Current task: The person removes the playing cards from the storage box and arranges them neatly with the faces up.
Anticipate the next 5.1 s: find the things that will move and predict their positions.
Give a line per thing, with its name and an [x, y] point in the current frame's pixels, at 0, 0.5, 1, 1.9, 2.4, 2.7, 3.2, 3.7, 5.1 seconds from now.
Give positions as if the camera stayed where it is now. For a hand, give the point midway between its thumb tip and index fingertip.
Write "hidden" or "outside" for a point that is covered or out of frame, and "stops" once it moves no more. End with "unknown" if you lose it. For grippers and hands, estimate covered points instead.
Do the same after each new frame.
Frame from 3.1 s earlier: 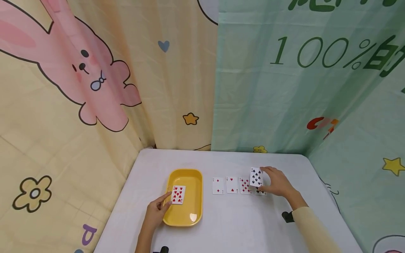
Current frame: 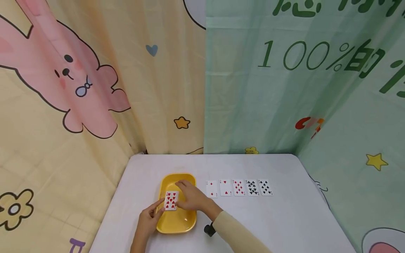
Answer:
nine of hearts card: [171, 201] [171, 201] [171, 201] [176, 195] [197, 188] [205, 192] [209, 204] [212, 210] [213, 210]
right hand: [173, 194] [170, 205] [169, 204] [176, 197] [196, 191] [203, 193] [208, 206] [212, 212] [198, 194]

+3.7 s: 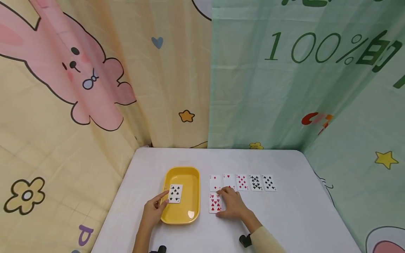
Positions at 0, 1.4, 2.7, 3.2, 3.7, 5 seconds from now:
seven of spades card: [175, 193] [175, 193] [175, 194] [174, 196] [174, 195] [205, 187]
right hand: [215, 205] [201, 187] [173, 197] [173, 199] [172, 198] [203, 188]

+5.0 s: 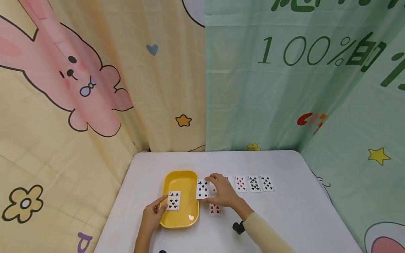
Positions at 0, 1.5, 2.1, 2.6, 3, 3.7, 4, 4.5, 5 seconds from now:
seven of spades card: [203, 189] [231, 203] stops
right hand: [202, 191] [231, 203] [231, 204] [228, 198] [213, 190] [178, 194] [173, 198] [171, 202] [171, 204]

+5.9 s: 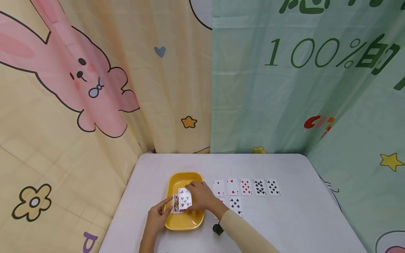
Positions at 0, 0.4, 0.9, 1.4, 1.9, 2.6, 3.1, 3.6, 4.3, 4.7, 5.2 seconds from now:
eight of clubs card: [185, 198] [193, 193] [210, 192] [227, 194] [243, 198] [251, 206] stops
right hand: [184, 200] [192, 194] [209, 192] [226, 194] [242, 198] [252, 206] [250, 206] [250, 205] [237, 192] [219, 188] [196, 188]

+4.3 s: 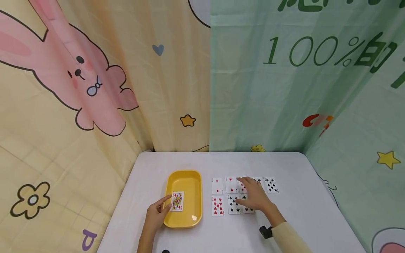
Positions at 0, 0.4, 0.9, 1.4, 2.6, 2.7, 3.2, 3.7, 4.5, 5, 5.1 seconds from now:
queen of diamonds card: [177, 201] [177, 201] [177, 201] [177, 201] [177, 201] [177, 201] [178, 197] [190, 188] [233, 187] [256, 196] [258, 198]
right hand: [235, 190] [218, 186] [194, 186] [179, 195] [177, 204] [177, 203] [179, 199] [190, 191] [235, 189] [258, 198] [260, 200]

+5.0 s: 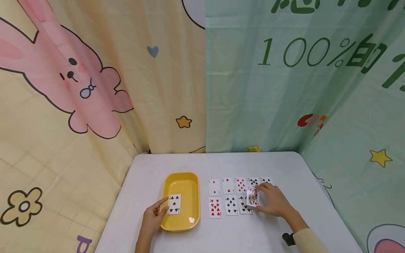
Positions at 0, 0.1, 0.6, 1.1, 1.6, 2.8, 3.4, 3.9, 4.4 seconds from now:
queen of diamonds card: [252, 197] [255, 198] [261, 204] stops
right hand: [255, 198] [257, 200] [263, 204] [261, 206] [260, 204] [193, 199] [175, 203] [175, 207] [175, 207]

